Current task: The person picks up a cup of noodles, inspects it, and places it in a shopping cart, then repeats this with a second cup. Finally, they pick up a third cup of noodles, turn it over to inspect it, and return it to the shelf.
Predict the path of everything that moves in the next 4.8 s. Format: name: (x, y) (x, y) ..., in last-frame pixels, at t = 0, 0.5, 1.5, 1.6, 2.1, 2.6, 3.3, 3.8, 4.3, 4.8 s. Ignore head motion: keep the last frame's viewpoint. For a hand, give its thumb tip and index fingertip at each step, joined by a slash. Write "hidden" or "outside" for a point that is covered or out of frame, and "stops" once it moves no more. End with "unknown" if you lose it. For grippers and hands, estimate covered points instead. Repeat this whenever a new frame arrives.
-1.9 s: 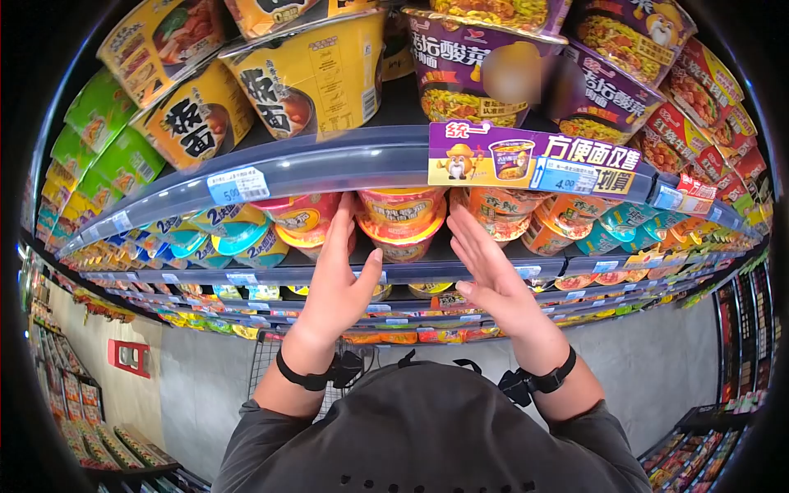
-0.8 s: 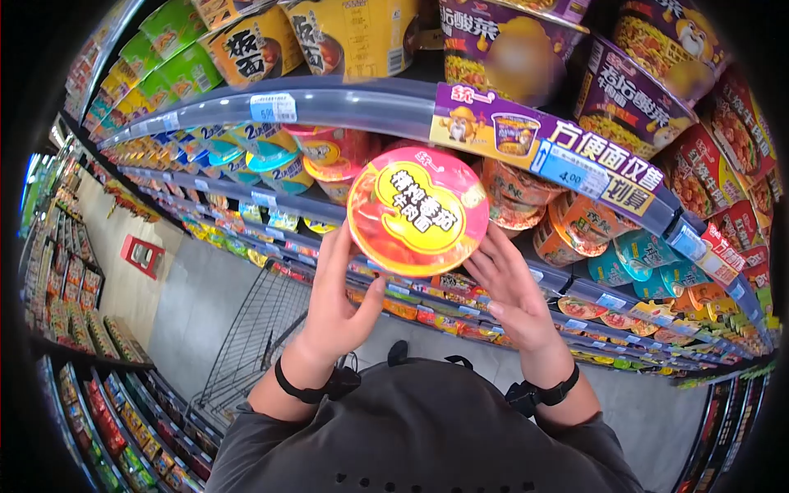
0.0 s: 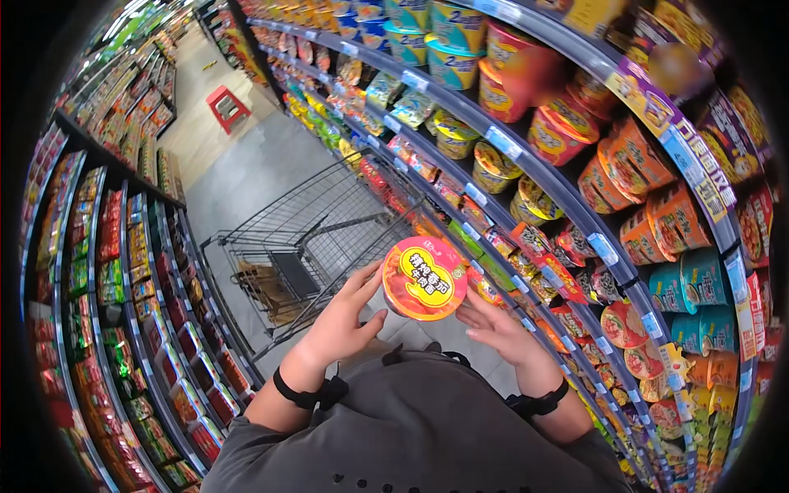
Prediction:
pink noodle cup: (424, 279) (285, 286) (317, 273) (324, 276) (347, 294) (336, 282) stops
left hand: (383, 314)/(389, 268) (250, 323)/(244, 289) (296, 276)/(297, 277) (305, 274)/(306, 278) (335, 300)/(338, 304) (322, 279)/(325, 282) (246, 289)/(250, 279) (279, 271)/(288, 260) (388, 258)/(399, 245) (500, 272)/(513, 255)
right hand: (468, 335)/(464, 286) (310, 316)/(303, 276) (312, 258)/(315, 257) (320, 259)/(324, 260) (341, 274)/(342, 274) (337, 264)/(341, 266) (369, 265)/(363, 261) (426, 313)/(422, 303) (530, 377)/(527, 362) (595, 395)/(594, 378)

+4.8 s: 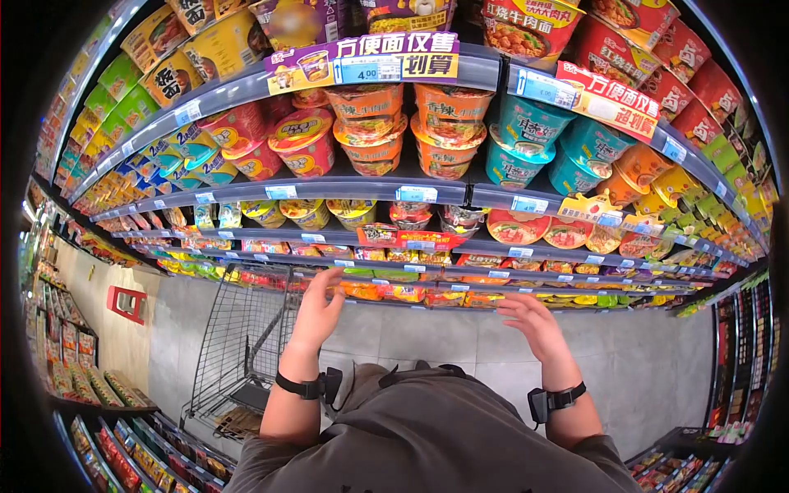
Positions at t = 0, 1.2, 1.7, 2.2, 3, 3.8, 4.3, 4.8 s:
orange spicy beef noodle cup: (366, 106) (360, 123) (366, 149) (373, 295) (221, 419) (246, 400) (275, 388) (274, 387)
left hand: (340, 291)/(340, 271) (326, 134)/(325, 107) (318, 209)/(308, 162) (340, 341)/(334, 297) (228, 447)/(215, 427) (247, 411)/(247, 407) (272, 395)/(274, 401) (271, 396)/(272, 399)
right hand: (522, 309)/(509, 296) (399, 156)/(407, 106) (434, 228)/(426, 160) (436, 335)/(418, 290) (240, 422)/(237, 405) (247, 391)/(251, 392) (275, 381)/(280, 382) (271, 374)/(276, 373)

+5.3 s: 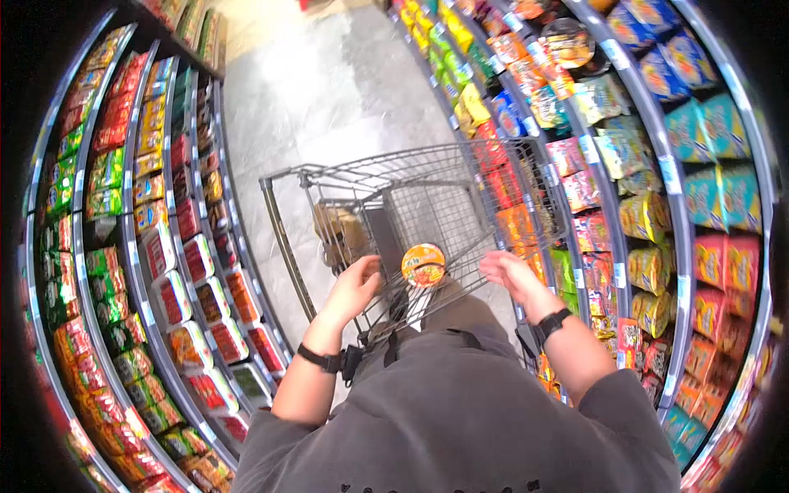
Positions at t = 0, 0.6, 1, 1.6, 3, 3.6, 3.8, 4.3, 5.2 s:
orange spicy beef noodle cup: (710, 397) (710, 397) (710, 397) (710, 397) (701, 406) (670, 437) (634, 443) (581, 451) (404, 346)
left hand: (376, 276)/(376, 258) (431, 311)/(445, 293) (523, 347)/(537, 334) (598, 417)/(609, 407) (701, 406)/(717, 395) (656, 444)/(677, 433) (616, 456)/(641, 442) (555, 465)/(581, 445) (370, 356)/(356, 319)
right hand: (496, 261)/(485, 254) (545, 375)/(541, 363) (564, 434)/(565, 422) (567, 485)/(569, 476) (687, 434)/(704, 424) (642, 475)/(664, 452) (612, 476)/(631, 451) (579, 481)/(588, 454) (447, 387)/(437, 347)

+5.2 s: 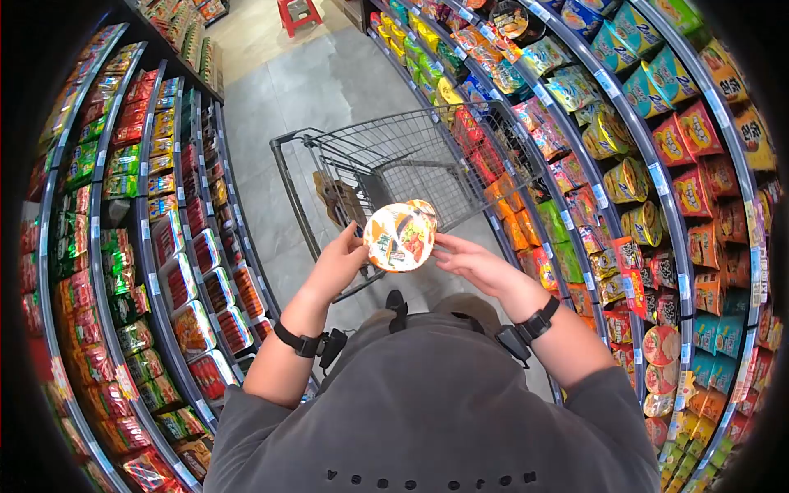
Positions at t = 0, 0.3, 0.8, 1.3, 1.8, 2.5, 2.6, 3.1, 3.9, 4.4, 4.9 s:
orange spicy beef noodle cup: (398, 238) (397, 225) (413, 214) stops
left hand: (367, 248)/(354, 223) (372, 232)/(373, 225) (390, 221)/(388, 228) (391, 222)/(388, 228) (369, 217)/(366, 212) (389, 210)/(376, 241) (405, 210)/(388, 240) (543, 261)/(512, 272) (667, 303)/(660, 306) (701, 292)/(713, 273) (703, 301)/(716, 275)
right hand: (443, 263)/(429, 238) (430, 230)/(417, 218) (435, 206)/(423, 204) (433, 204)/(422, 202) (475, 197)/(464, 194) (542, 316)/(534, 303) (549, 325)/(543, 311) (598, 400)/(596, 382) (661, 398)/(663, 379) (703, 343)/(716, 322) (703, 339)/(714, 323)

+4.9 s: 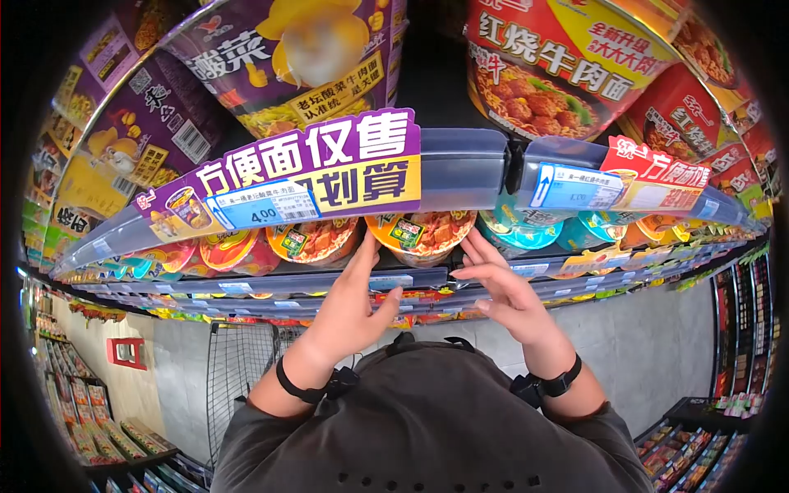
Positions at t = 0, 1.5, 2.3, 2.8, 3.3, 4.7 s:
orange spicy beef noodle cup: (422, 234) outside (233, 481) (245, 412) (287, 398) (288, 399)
left hand: (400, 292)/(371, 227) outside outside/(225, 486) (239, 420)/(241, 415) (285, 402)/(292, 407) outside/(244, 488)
right hand: (478, 308)/(456, 278) outside/(344, 479) (245, 483)/(241, 465) (247, 406)/(251, 398) (281, 396)/(288, 395) (283, 416)/(281, 417)

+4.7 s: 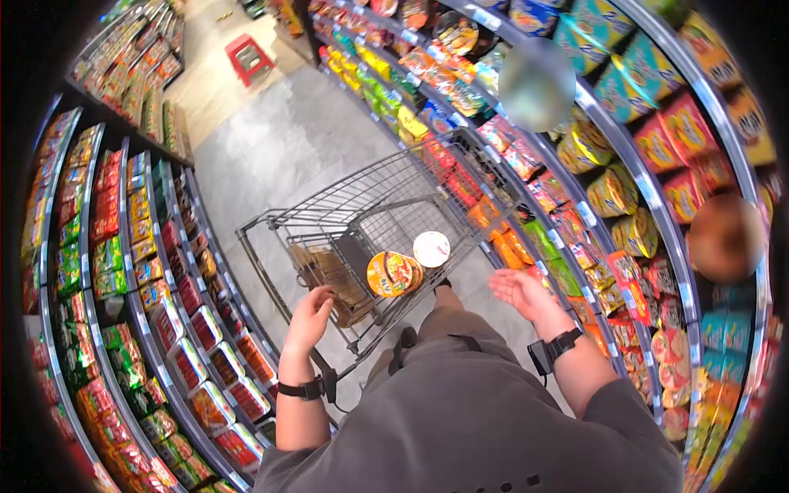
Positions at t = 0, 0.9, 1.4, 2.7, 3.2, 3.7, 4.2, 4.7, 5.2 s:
orange spicy beef noodle cup: (699, 243) (699, 243) (699, 243) (702, 258) (677, 310) (639, 339) (558, 322) (428, 295) (431, 245)
left hand: (332, 302)/(332, 287) (514, 293)/(520, 277) (633, 308)/(640, 292) (697, 266)/(711, 237) (666, 328)/(683, 298) (635, 368)/(647, 330) (535, 375)/(541, 318) (393, 358)/(381, 301) (398, 282)/(400, 244)
right hand: (509, 275)/(497, 272) (617, 377)/(612, 366) (655, 391)/(652, 381) (716, 305)/(723, 277) (691, 366)/(697, 331) (659, 379)/(655, 354) (619, 358)/(600, 329) (502, 320)/(480, 285) (484, 252)/(466, 234)

